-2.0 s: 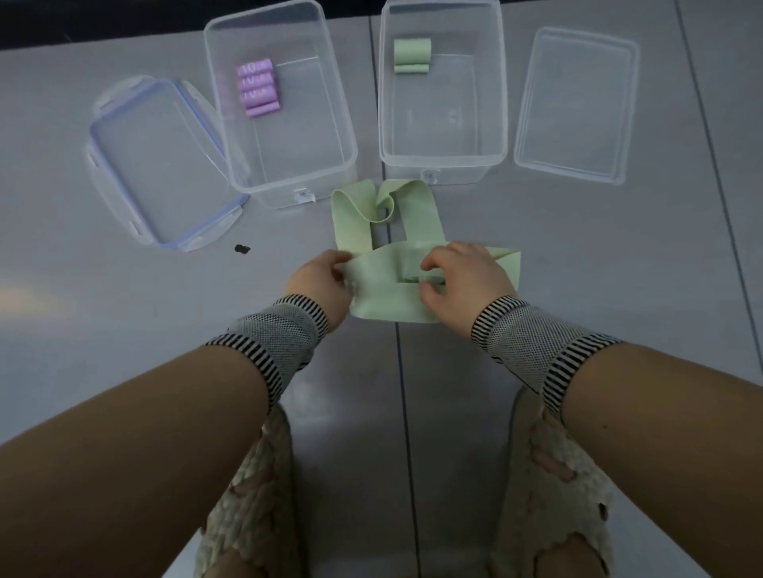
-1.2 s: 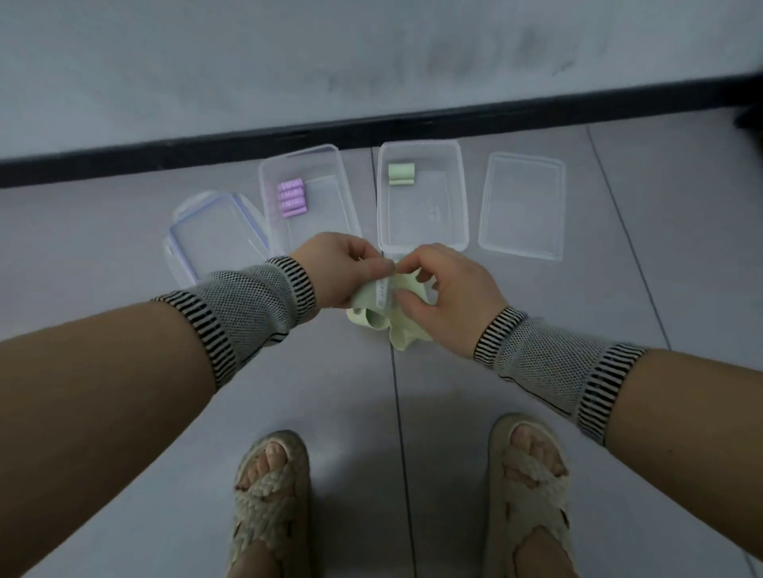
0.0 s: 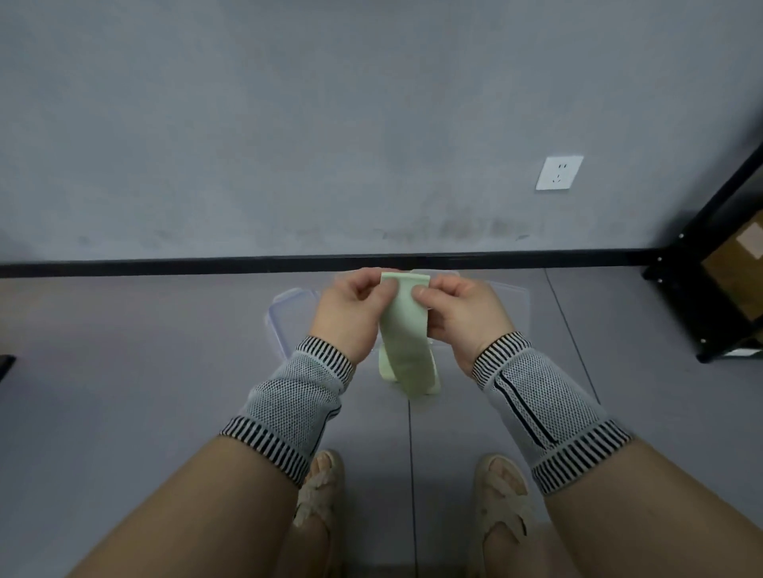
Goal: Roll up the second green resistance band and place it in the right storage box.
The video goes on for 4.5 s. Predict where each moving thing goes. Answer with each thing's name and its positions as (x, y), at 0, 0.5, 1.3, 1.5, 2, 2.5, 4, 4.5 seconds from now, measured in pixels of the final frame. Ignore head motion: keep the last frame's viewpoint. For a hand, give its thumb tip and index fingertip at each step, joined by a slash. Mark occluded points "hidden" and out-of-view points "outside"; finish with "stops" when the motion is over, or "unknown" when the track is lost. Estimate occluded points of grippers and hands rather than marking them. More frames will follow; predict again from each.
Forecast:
left hand: (391, 281)/(402, 276) (402, 278)/(406, 290) (413, 278)/(415, 291) (410, 279)/(417, 289) (409, 285)/(414, 296) (398, 296)/(404, 299) (401, 288)/(410, 283) (411, 288)/(412, 283)
right hand: (411, 291)/(409, 299) (413, 281)/(415, 281) (423, 280)/(425, 278) (421, 281)/(421, 277) (414, 285)/(410, 277) (413, 289)/(400, 286) (411, 288)/(414, 284) (408, 288)/(417, 281)

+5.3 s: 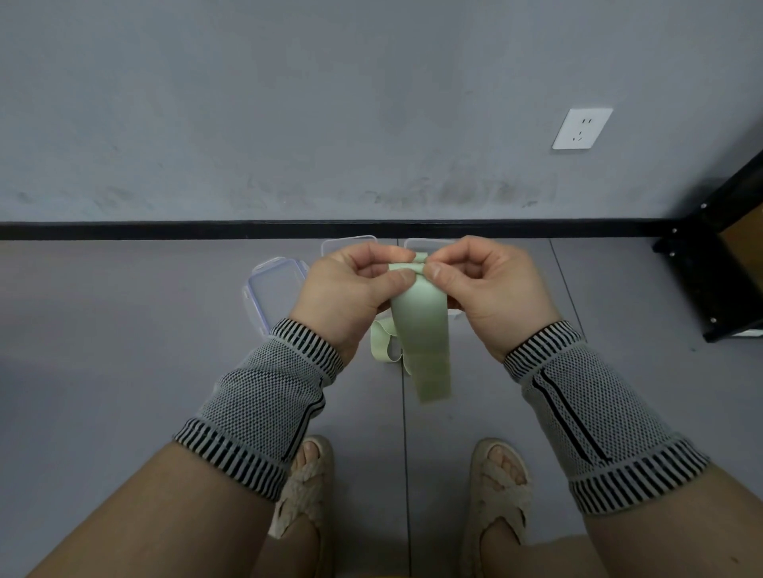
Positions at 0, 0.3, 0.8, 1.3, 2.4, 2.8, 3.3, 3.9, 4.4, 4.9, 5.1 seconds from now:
light green resistance band: (422, 322) (420, 325) (415, 318) (420, 302) (408, 314) (416, 312) (408, 312) (415, 307) (420, 309) (406, 301) (407, 304)
left hand: (413, 276)/(414, 261) (409, 284)/(410, 264) (414, 273)/(415, 263) (427, 267)/(412, 254) (402, 267)/(399, 269) (406, 276)/(405, 263) (408, 270)/(405, 260) (409, 269)/(408, 262) (408, 278)/(405, 254) (397, 261)/(406, 250) (397, 265)/(406, 247)
right hand: (423, 265)/(425, 267) (419, 274)/(424, 264) (421, 270)/(427, 263) (429, 254)/(428, 251) (418, 270)/(416, 263) (424, 265)/(421, 263) (417, 267)/(419, 253) (424, 273)/(425, 257) (427, 271)/(426, 260) (425, 271)/(426, 249) (426, 270)/(425, 255)

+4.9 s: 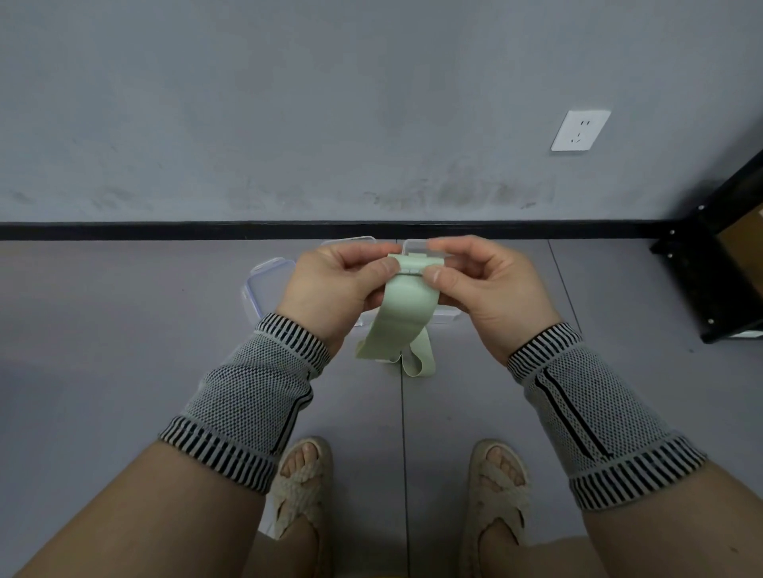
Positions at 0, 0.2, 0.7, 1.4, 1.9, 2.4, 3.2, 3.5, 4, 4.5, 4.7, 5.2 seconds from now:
light green resistance band: (405, 303) (406, 306) (415, 297) (426, 300) (405, 309) (416, 295) (403, 303) (399, 299) (408, 295) (408, 298) (408, 299) (397, 303)
left hand: (396, 262)/(405, 252) (396, 266)/(405, 249) (396, 259)/(408, 249) (406, 266)/(411, 253) (407, 280)/(417, 262) (405, 284)/(429, 264) (411, 264)/(416, 246) (403, 267)/(411, 253) (399, 284)/(417, 269) (404, 285)/(420, 258) (404, 282)/(420, 262) (402, 264)/(402, 273)
right hand: (424, 272)/(425, 250) (425, 271)/(424, 257) (427, 276)/(429, 253) (431, 270)/(434, 255) (419, 289)/(409, 274) (434, 271)/(424, 274) (410, 283)/(420, 275) (410, 280)/(415, 274) (437, 278)/(426, 272) (424, 282)/(434, 274) (415, 287)/(432, 273) (405, 282)/(414, 266)

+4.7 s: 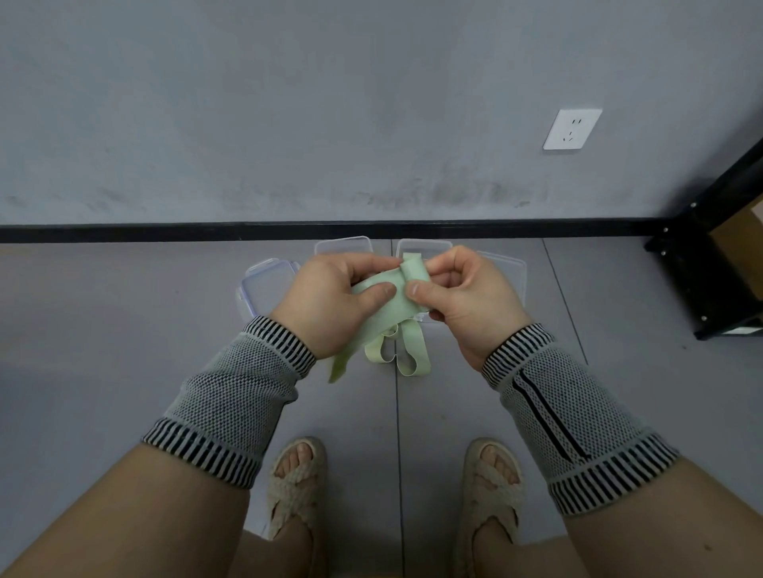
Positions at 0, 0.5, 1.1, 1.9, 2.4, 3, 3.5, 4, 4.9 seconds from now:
light green resistance band: (396, 299) (384, 302) (395, 294) (374, 301) (390, 300) (394, 290) (390, 289) (401, 289) (399, 281)
left hand: (391, 282)/(407, 262) (389, 264)/(388, 273) (386, 274)/(398, 269) (378, 271)/(377, 267) (381, 274)/(387, 290) (391, 279)/(382, 279) (400, 273)/(379, 275) (385, 274)/(380, 286) (402, 269)/(381, 278)
right hand: (402, 287)/(419, 273) (391, 282)/(401, 265) (416, 276)/(418, 269) (381, 335)/(386, 240) (395, 333)/(394, 264) (396, 322)/(397, 260) (381, 319)/(377, 250) (417, 295)/(406, 246) (385, 301)/(403, 258)

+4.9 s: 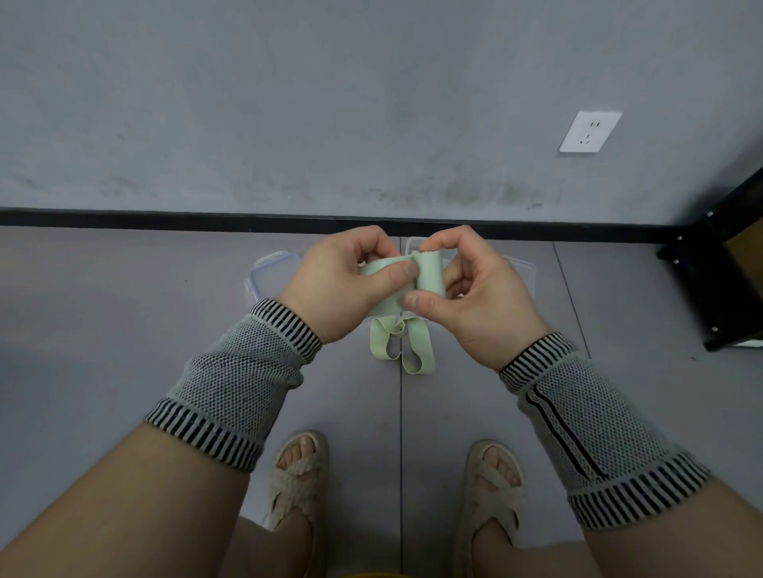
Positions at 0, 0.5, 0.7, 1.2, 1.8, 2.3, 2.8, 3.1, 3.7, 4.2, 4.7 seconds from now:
left hand: (419, 266)/(397, 274) (404, 261)/(393, 272) (413, 264)/(402, 274) (404, 278)/(396, 274) (424, 271)/(405, 274) (401, 271)/(412, 264) (404, 275)/(408, 263) (403, 276)/(414, 262) (417, 256)/(406, 234) (413, 261)/(400, 244) (395, 256)/(393, 227)
right hand: (400, 297)/(420, 255) (404, 291)/(415, 222) (413, 291)/(405, 244) (425, 289)/(422, 252) (391, 302)/(416, 258) (425, 285)/(413, 246) (419, 286)/(420, 252) (416, 287)/(408, 267) (409, 278)/(425, 260) (393, 317)/(402, 246) (418, 308)/(423, 238)

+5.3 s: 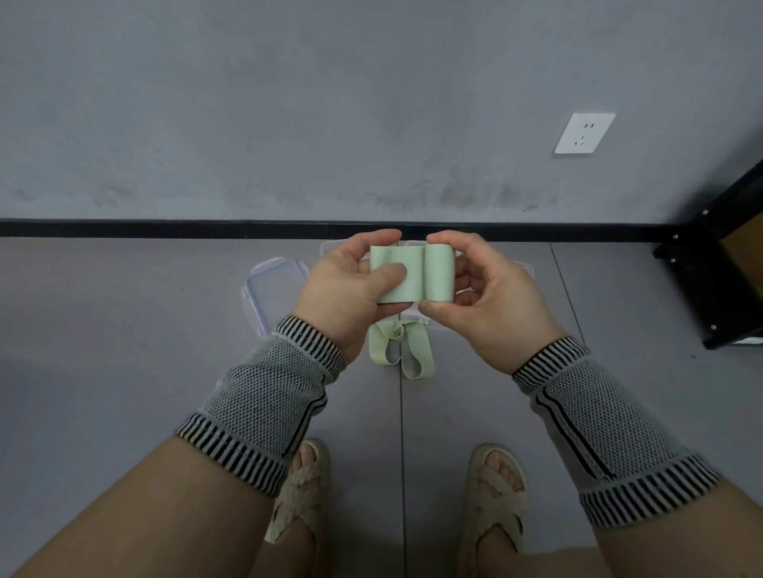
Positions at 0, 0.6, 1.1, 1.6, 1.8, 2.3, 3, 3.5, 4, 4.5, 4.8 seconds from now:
left hand: (403, 266)/(406, 235) (415, 270)/(415, 234) (413, 267)/(403, 238) (399, 271)/(399, 243) (405, 273)/(406, 245) (429, 275)/(417, 242) (405, 269)/(408, 253) (413, 263)/(403, 246) (410, 258)/(401, 249) (411, 271)/(410, 250) (418, 279)/(414, 255)
right hand: (416, 304)/(424, 241) (417, 304)/(422, 242) (402, 314)/(414, 227) (415, 314)/(417, 245) (410, 314)/(416, 249) (408, 312)/(426, 232) (412, 313)/(419, 254) (413, 290)/(433, 228) (428, 272)/(421, 245) (444, 260)/(439, 247) (445, 265)/(443, 249)

